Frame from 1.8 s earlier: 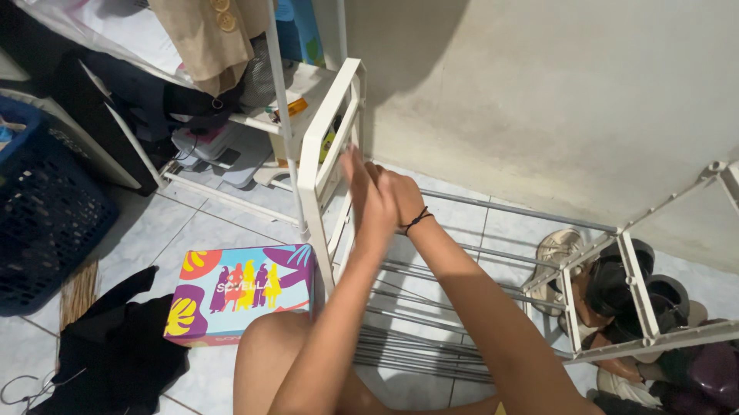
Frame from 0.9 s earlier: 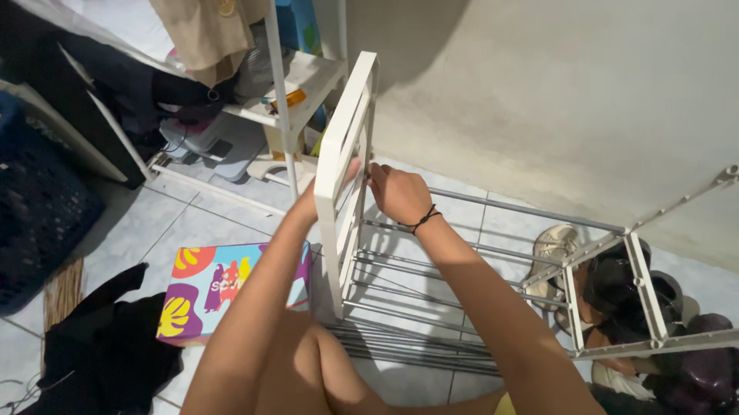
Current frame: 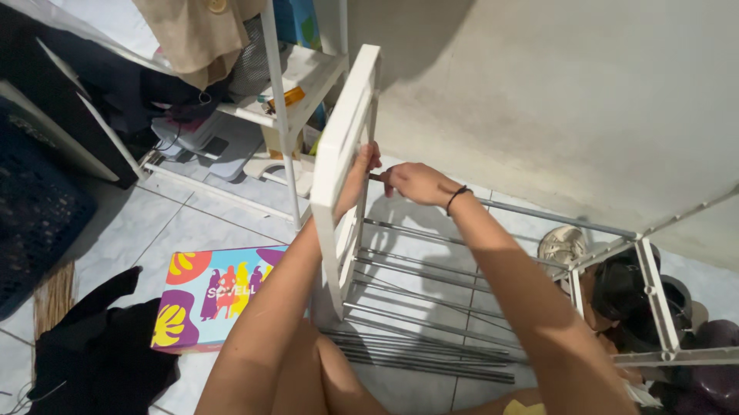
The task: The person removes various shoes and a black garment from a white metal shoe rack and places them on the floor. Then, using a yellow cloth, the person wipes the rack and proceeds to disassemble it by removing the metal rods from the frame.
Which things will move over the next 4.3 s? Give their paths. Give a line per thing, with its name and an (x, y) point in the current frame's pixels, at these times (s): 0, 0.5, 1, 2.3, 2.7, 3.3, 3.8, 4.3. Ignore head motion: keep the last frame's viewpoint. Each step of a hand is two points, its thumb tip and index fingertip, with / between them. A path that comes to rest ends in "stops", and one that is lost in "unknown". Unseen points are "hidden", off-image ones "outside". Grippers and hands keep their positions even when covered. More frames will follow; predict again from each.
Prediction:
white shoe rack: (462, 251) (462, 248) (461, 248) (474, 248) (474, 248) (470, 246) (481, 243) (463, 240)
gray metal rod: (503, 206) (506, 200) (507, 203) (504, 202) (504, 200) (482, 197) (502, 203) (503, 179)
left hand: (367, 145)/(378, 160) (373, 145)/(377, 164) (373, 157)/(382, 163) (323, 317)/(323, 310) (610, 243)/(617, 218) (607, 229)/(612, 221) (621, 254)/(624, 244) (647, 205)/(640, 196)
right hand: (385, 178)/(384, 189) (385, 181)/(392, 180) (395, 182)/(401, 196) outside (663, 223)/(667, 202) (634, 207)/(633, 215) (641, 209)/(637, 219) (639, 214)/(637, 213)

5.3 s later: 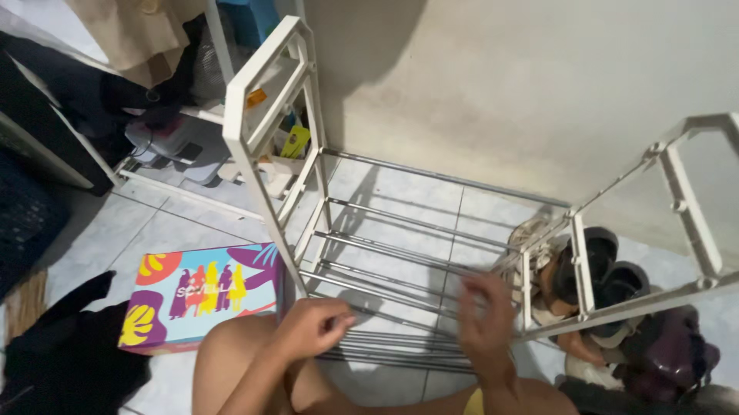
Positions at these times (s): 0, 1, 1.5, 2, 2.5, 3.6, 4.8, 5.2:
white shoe rack: (427, 236) (412, 230) (411, 225) (408, 225) (407, 222) (410, 224) (419, 225) (413, 225)
gray metal rod: (446, 178) (453, 178) (456, 182) (452, 178) (456, 180) (463, 162) (462, 176) (454, 182)
left hand: (348, 321)/(343, 319) (328, 142)/(328, 147) (330, 141)/(331, 149) (329, 139)/(331, 152) (328, 136)/(331, 147) (327, 144)/(327, 150) (338, 127)/(336, 129) (340, 127)/(335, 138)
right hand: (465, 294)/(467, 284) (332, 154)/(338, 149) (335, 155)/(341, 151) (356, 164)/(372, 162) (374, 160)/(383, 172) (397, 159)/(409, 162) (405, 173)/(420, 172) (424, 180)/(442, 191)

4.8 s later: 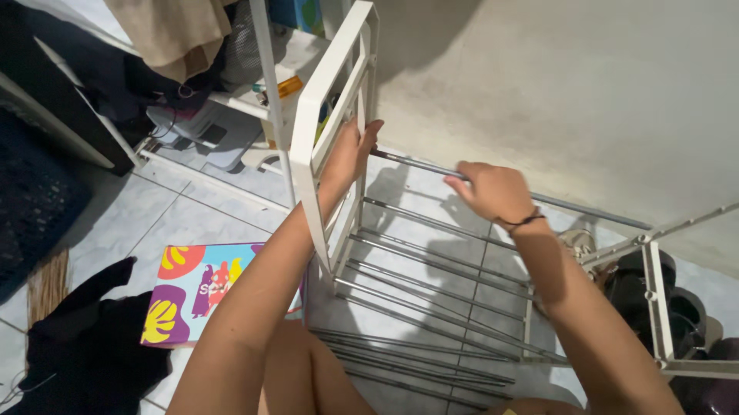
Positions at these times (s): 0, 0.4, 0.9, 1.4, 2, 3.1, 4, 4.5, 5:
white shoe rack: (456, 236) (449, 235) (454, 238) (453, 240) (454, 254) (460, 252) (461, 244) (465, 237) (463, 238)
gray metal rod: (513, 189) (499, 193) (503, 192) (495, 191) stops
left hand: (376, 126)/(372, 127) (378, 125)/(370, 137) (377, 126)/(368, 138) (375, 125)/(367, 137) (275, 254)/(310, 245) (324, 253)/(333, 260) (327, 253)/(340, 259) stops
right hand: (449, 181)/(463, 180) (467, 189)/(484, 201) (471, 181)/(484, 199) (472, 194)/(480, 181) (330, 292)/(331, 284) (334, 285)/(338, 279) (343, 284)/(346, 277) (347, 279)/(349, 281) (337, 281)/(344, 279)

